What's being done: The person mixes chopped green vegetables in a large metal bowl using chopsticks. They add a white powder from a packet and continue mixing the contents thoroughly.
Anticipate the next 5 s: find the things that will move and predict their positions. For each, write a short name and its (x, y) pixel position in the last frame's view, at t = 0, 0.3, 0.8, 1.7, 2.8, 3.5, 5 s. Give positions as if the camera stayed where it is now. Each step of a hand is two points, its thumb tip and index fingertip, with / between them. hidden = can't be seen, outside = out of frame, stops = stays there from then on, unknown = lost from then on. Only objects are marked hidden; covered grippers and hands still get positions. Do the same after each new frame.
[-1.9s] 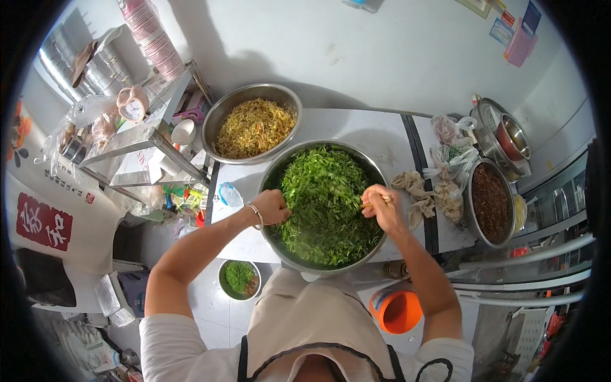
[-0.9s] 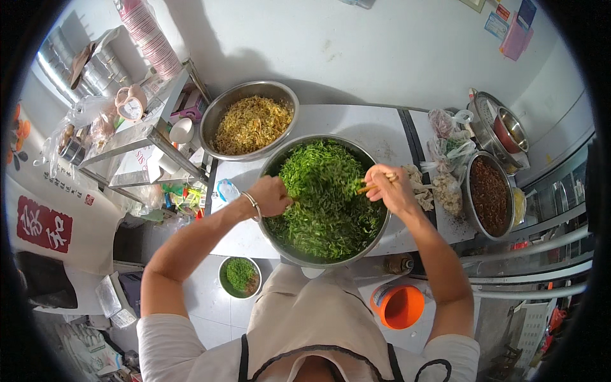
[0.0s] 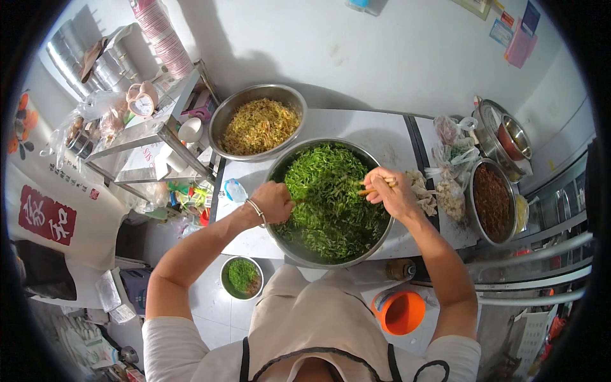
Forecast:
light wooden chopsticks: (370, 187) (374, 166) (379, 221) (369, 227) (369, 198) (384, 187) (368, 201)
dark wooden chopsticks: (295, 202) (294, 164) (273, 214) (293, 227) (300, 214) (283, 176) (300, 220)
left hand: (291, 202)/(280, 207) (272, 182)/(272, 181) (269, 215)/(261, 214) (287, 234)/(278, 233) (297, 216)/(289, 221) (269, 190)/(269, 186) (298, 218)/(291, 223)
right hand: (373, 175)/(366, 184) (382, 159)/(377, 164) (383, 203)/(378, 212) (375, 210)/(371, 217) (377, 182)/(371, 193) (386, 176)/(385, 183) (374, 185)/(368, 195)

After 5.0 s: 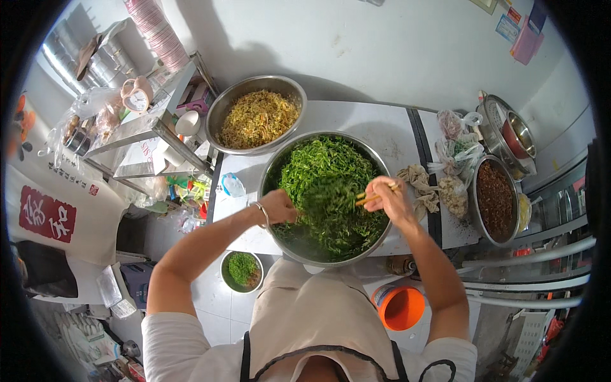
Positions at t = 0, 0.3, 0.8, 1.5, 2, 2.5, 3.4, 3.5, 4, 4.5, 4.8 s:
light wooden chopsticks: (368, 198) (373, 158) (381, 186) (384, 174) (368, 176) (363, 170) (358, 154) (357, 161) (373, 171) (378, 179) (374, 190)
dark wooden chopsticks: (299, 216) (299, 176) hidden hidden (288, 188) (297, 180) (298, 158) (298, 160) (294, 169) (302, 153) (363, 158)
left hand: (296, 214)/(290, 219) (287, 183)/(273, 185) (266, 197)/(264, 192) (268, 196)/(264, 190) (283, 192)/(275, 194) (292, 182)/(286, 184) (292, 170)/(284, 171) (296, 173)/(288, 173) (287, 179)/(283, 178) (289, 159)/(288, 154) (349, 149)/(351, 146)
right hand: (376, 182)/(369, 192) (377, 147)/(371, 156) (387, 176)/(381, 183) (385, 166)/(381, 173) (372, 168)/(366, 175) (367, 160)/(361, 166) (364, 151)/(360, 157) (360, 155)/(356, 161) (376, 164)/(372, 169) (389, 183)/(383, 186) (389, 198)/(385, 199)

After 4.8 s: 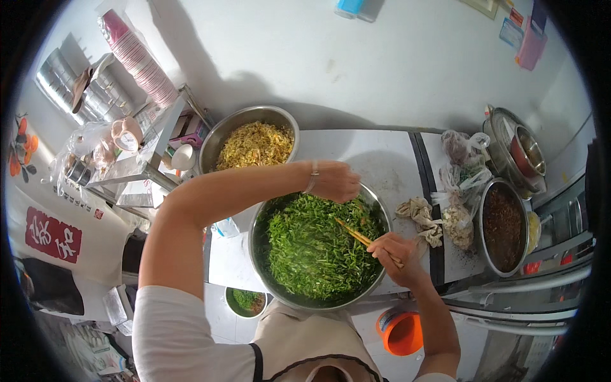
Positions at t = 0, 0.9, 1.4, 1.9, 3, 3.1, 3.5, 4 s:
light wooden chopsticks: (365, 241) (363, 203) (359, 197) (376, 216) (352, 208) (353, 216) (372, 227) (379, 222)
dark wooden chopsticks: (357, 201) (309, 201) (285, 201) (271, 212) (287, 221) (281, 221) (280, 236) (272, 222)
left hand: (342, 191)/(344, 188) (272, 229)/(266, 230) (274, 216)/(269, 218) (258, 229)/(251, 226) (284, 224)/(276, 224) (274, 222)/(265, 223) (274, 238)/(267, 239) (258, 228)/(252, 224)
right hand: (381, 249)/(376, 250) (370, 195)/(365, 197) (367, 196)/(361, 198) (382, 221)/(380, 222) (359, 200)/(352, 207) (365, 206)/(360, 213) (376, 213)/(370, 220) (379, 217)/(378, 223)

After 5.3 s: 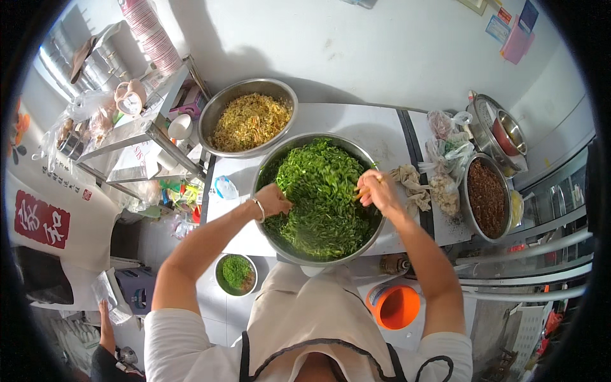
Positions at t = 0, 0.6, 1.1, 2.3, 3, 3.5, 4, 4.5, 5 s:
light wooden chopsticks: (363, 191) (365, 209) (371, 163) (364, 224) (373, 162) (357, 215) (378, 185) (358, 199) (377, 156)
dark wooden chopsticks: (291, 204) (296, 220) (292, 167) (287, 230) (284, 176) (285, 235) (283, 203) (298, 223) (292, 177)
left hand: (291, 206)/(287, 210) (293, 220)/(286, 224) (270, 183)/(267, 180) (282, 234)/(274, 231) (266, 189)/(260, 185) (280, 235)/(276, 239) (281, 204)/(267, 208) (296, 224)/(289, 226) (279, 183)/(267, 187)
right hand: (367, 178)/(361, 186) (369, 194)/(363, 200) (377, 157)/(378, 164) (371, 205)/(367, 212) (378, 152)/(376, 160) (360, 202)/(355, 209) (378, 170)/(376, 181) (369, 182)/(361, 193) (385, 144)/(383, 151)

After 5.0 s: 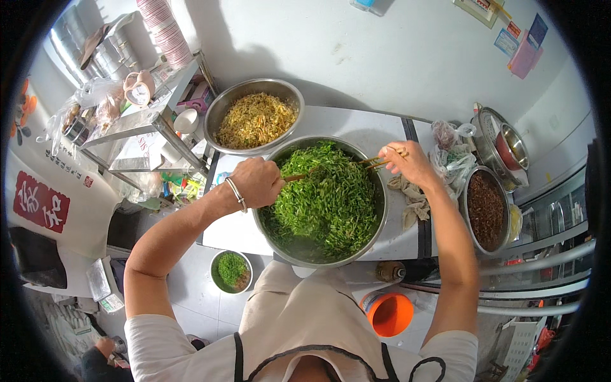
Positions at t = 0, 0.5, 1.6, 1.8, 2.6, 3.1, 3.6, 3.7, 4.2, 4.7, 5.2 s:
light wooden chopsticks: (378, 161) (387, 189) (369, 191) (360, 191) (360, 159) (379, 189) (374, 193) (377, 215) (366, 201) (360, 207) (381, 195)
dark wooden chopsticks: (292, 178) (276, 162) (283, 185) (285, 185) (287, 165) (270, 175) (277, 174) (267, 193) (277, 186) (283, 220) (279, 197)
left hand: (278, 182)/(266, 187) (264, 173)/(255, 175) (277, 189)/(271, 190) (275, 190)/(267, 190) (281, 176)/(276, 176) (268, 178)/(256, 181) (267, 178)/(260, 176) (258, 190)/(253, 186) (266, 187)/(256, 181) (283, 220)/(276, 224) (263, 201)/(254, 202)
right hand: (387, 150)/(384, 156) (395, 183)/(391, 188) (374, 180)/(367, 182) (369, 185)/(362, 187) (367, 158)/(362, 161) (383, 186)/(380, 190) (375, 185)/(374, 193) (379, 198)/(377, 206) (372, 186)/(367, 195) (365, 191)/(359, 200) (403, 181)/(392, 190)

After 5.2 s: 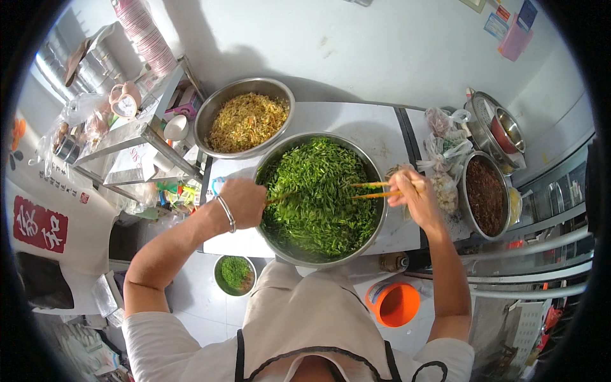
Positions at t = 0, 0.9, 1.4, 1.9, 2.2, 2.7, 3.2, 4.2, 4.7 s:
light wooden chopsticks: (380, 190) (376, 194) (371, 187) (381, 185) (373, 189) (428, 213) (376, 187) (357, 230) (357, 230)
dark wooden chopsticks: (276, 200) (263, 235) (262, 231) (255, 226) (252, 221) (255, 220) (249, 215) (275, 230) (280, 231)
left hand: (260, 206)/(251, 207) (253, 245)/(248, 253) (249, 238)/(246, 246) (247, 231)/(243, 238) (244, 228)/(240, 234) (244, 228)/(242, 235) (241, 221)/(238, 228) (276, 233)/(261, 220) (202, 219)/(209, 216)
right hand: (401, 175)/(391, 184) (412, 189)/(401, 193) (426, 166)/(412, 174) (404, 174)/(395, 183) (419, 173)/(409, 179) (453, 151)/(446, 169) (431, 165)/(420, 175) (369, 209)/(358, 200) (243, 188)/(241, 191)

